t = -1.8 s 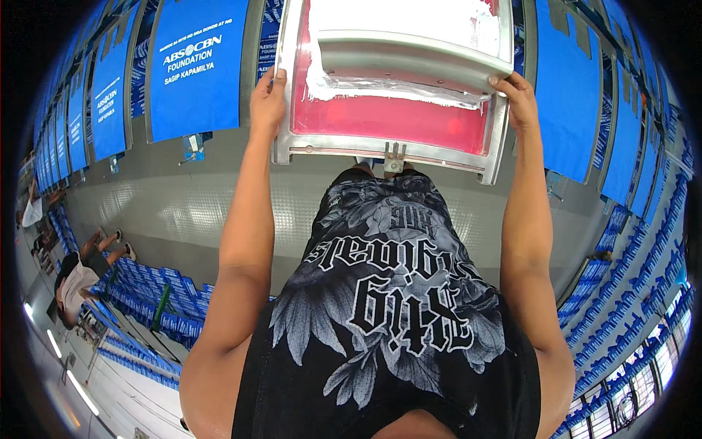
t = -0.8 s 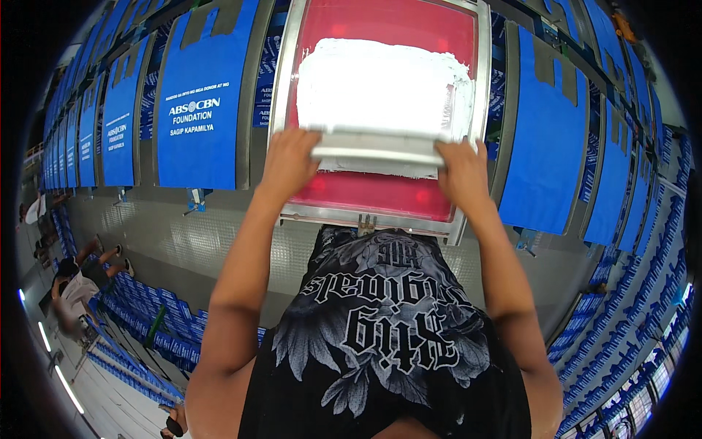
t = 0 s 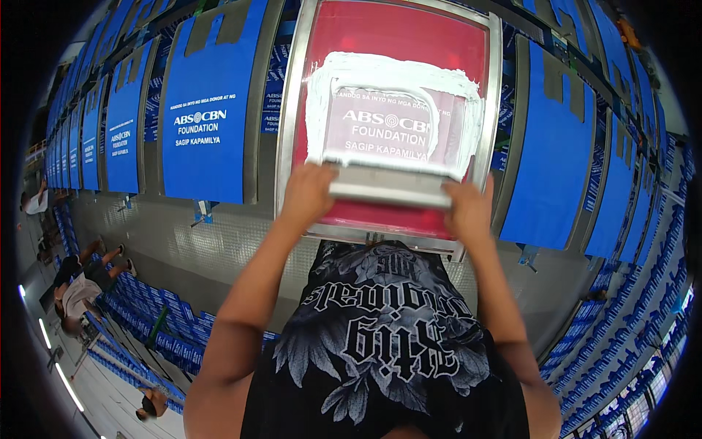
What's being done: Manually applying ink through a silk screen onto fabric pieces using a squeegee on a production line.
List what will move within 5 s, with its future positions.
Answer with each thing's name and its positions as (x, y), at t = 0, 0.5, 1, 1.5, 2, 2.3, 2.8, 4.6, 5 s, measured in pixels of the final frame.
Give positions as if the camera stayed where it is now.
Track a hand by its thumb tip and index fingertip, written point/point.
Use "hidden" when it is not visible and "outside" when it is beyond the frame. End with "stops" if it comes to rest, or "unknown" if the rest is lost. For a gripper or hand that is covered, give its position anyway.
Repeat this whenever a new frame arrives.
metal-handled squeegee: (389, 187) (388, 201) (394, 58) (390, 43) (387, 214) (378, 180) (399, 188) (393, 112) (403, 85)
left hand: (330, 179)/(337, 168) (327, 194)/(334, 175) (342, 69)/(322, 41) (376, 250)/(376, 260) (382, 251)/(378, 265) (372, 240)/(368, 252) (353, 221)/(342, 191) (334, 126)/(332, 107) (350, 90)/(345, 73)
right hand: (458, 198)/(448, 176) (458, 209)/(446, 189) (474, 76)/(462, 58) (454, 64)/(437, 45) (429, 228)/(418, 208) (438, 197)/(434, 179) (457, 205)/(451, 186) (470, 139)/(458, 122) (469, 112)/(458, 94)

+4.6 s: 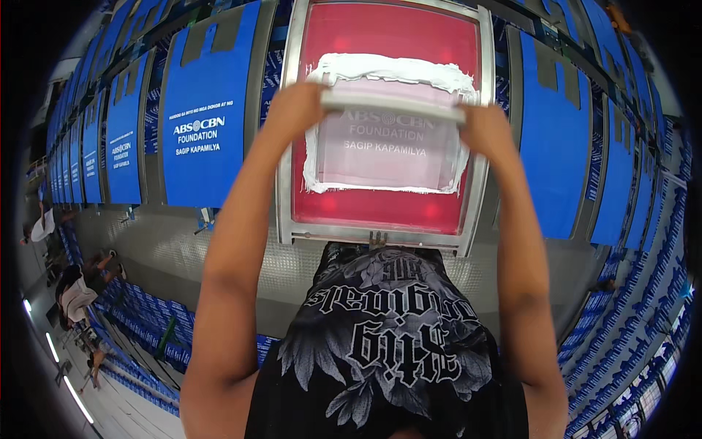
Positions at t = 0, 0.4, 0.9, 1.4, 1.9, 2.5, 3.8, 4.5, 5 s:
red silk screen with aluminum frame: (389, 117) (389, 117) (388, 111) (385, 107) (384, 114) (439, 132) (533, 166) (536, 152) (536, 152)
metal-handled squeegee: (393, 106) (401, 80) (392, 46) (380, 149) (384, 175) (442, 163) (544, 172) (553, 225) (551, 163)
left hand: (335, 123)/(332, 104) (348, 87)/(343, 70) (372, 243)/(364, 252) (388, 249)/(387, 264) (377, 235)/(372, 250) (310, 175)/(302, 165) (475, 176)/(461, 164) (529, 227)/(532, 210) (519, 166)/(529, 152)
right hand: (471, 131)/(458, 115) (469, 105)/(456, 87) (463, 66)/(450, 44) (443, 160)/(424, 139) (458, 190)/(458, 170) (510, 178)/(509, 163) (580, 193)/(578, 182) (578, 232)/(578, 218) (576, 181)/(573, 168)

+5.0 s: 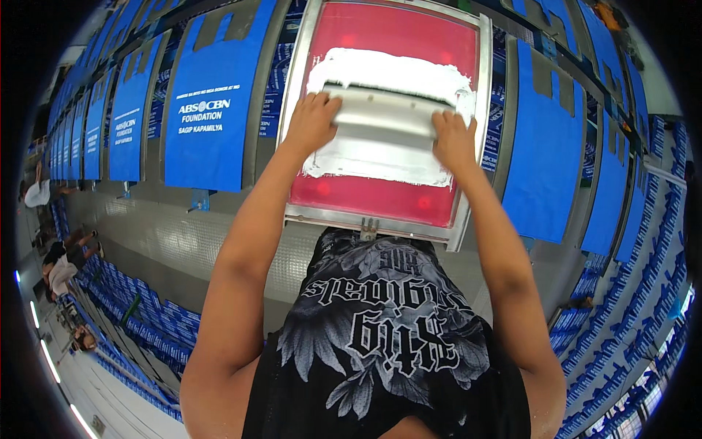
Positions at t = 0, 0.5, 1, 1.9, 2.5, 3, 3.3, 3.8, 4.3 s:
metal-handled squeegee: (386, 113) (393, 104) (391, 114) (385, 189) (397, 45) (387, 60) (381, 198) (370, 165) (389, 169)
left hand: (331, 122)/(338, 103) (337, 107)/(339, 95) (334, 116)/(338, 103) (323, 175)/(334, 165) (344, 142)/(327, 140) (380, 240)/(377, 256) (378, 236)/(375, 252) (370, 230)/(366, 245) (334, 158)/(330, 148)
right hand: (449, 136)/(441, 120) (457, 126)/(448, 110) (454, 135)/(444, 118) (449, 198)/(439, 178) (468, 67)/(455, 52) (440, 79)/(425, 59) (419, 209)/(406, 189) (426, 179)/(426, 166) (450, 188)/(445, 172)

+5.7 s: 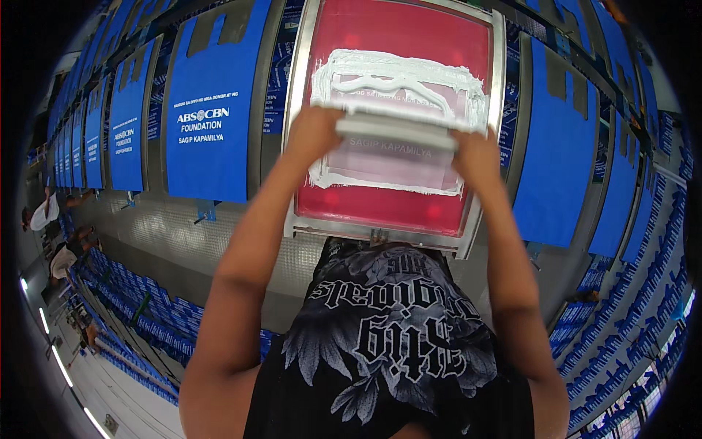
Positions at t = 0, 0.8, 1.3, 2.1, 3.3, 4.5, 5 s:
red silk screen with aluminum frame: (395, 114) (395, 114) (395, 114) (394, 118) (409, 127) (544, 164) (538, 172)
metal-handled squeegee: (396, 130) (404, 74) (392, 197) (397, 50) (398, 159) (547, 179) (543, 183)
left hand: (339, 133)/(344, 116) (357, 82)/(346, 64) (331, 192)/(338, 177) (372, 241)/(368, 250) (323, 198)/(314, 199) (474, 181)/(458, 172) (474, 184)/(461, 174)
right hand: (465, 152)/(453, 134) (471, 98)/(458, 79) (457, 204)/(447, 187) (467, 71)/(459, 49) (459, 181)/(462, 164) (585, 200)/(583, 189) (581, 202)/(580, 193)

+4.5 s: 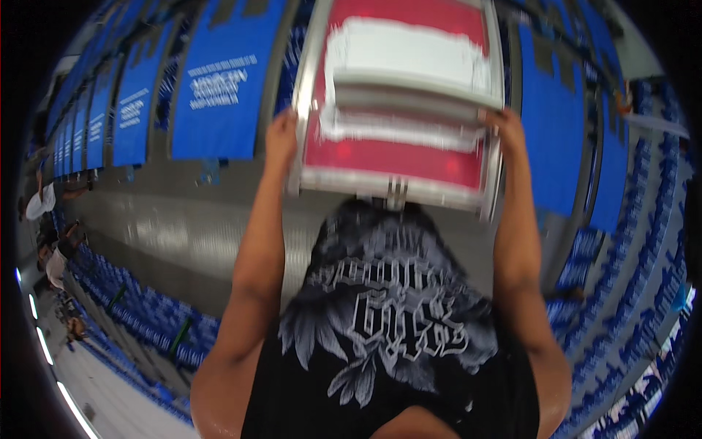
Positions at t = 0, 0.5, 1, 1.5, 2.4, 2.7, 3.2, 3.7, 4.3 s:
metal-handled squeegee: (415, 101) (414, 109) (409, 123) (414, 78) (408, 71) (406, 107) (405, 129) (404, 152) (409, 28)
left hand: (294, 112)/(292, 112) (294, 115)/(295, 113) (302, 116)/(291, 108) (354, 74)/(358, 60) (358, 81)/(351, 70) (347, 105)/(352, 94) (345, 124)/(353, 111) (344, 142)/(354, 126) (380, 170)/(363, 173)
right hand: (480, 117)/(482, 108) (477, 121)/(478, 115) (474, 136)/(476, 124) (482, 101)/(472, 84) (474, 101)/(462, 85) (467, 127)/(457, 109) (466, 145)/(456, 129) (467, 163)/(458, 146) (473, 49)/(463, 33)

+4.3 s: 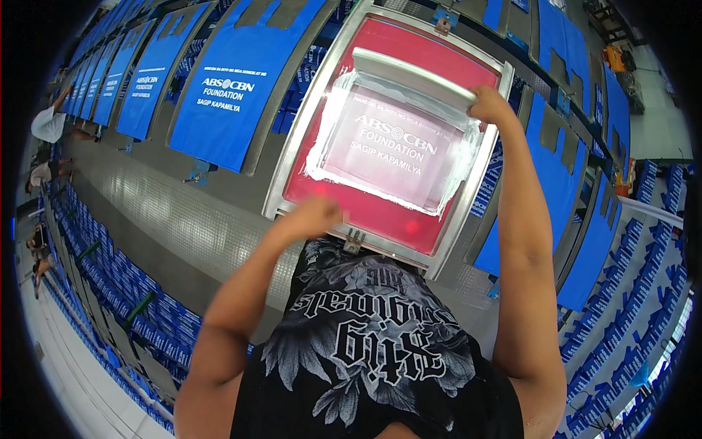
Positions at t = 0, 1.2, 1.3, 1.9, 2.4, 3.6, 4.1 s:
red silk screen with aluminum frame: (395, 134) (395, 134) (395, 134) (498, 196) (509, 197) stops
metal-handled squeegee: (415, 79) (389, 180) (391, 171) (505, 231) (520, 220) (512, 248) (537, 190)
left hand: (348, 218)/(334, 216) (322, 212)/(312, 211) (307, 186)/(299, 186) (415, 208)/(408, 195) (453, 207)/(437, 194) (478, 226)/(471, 204) (504, 186)/(513, 172)
right hand: (471, 112)/(467, 93) (441, 213)/(446, 198) (442, 206)/(446, 193) (540, 258)/(543, 247) (553, 246)/(554, 235) (547, 269)/(549, 255) (559, 216)/(558, 206)

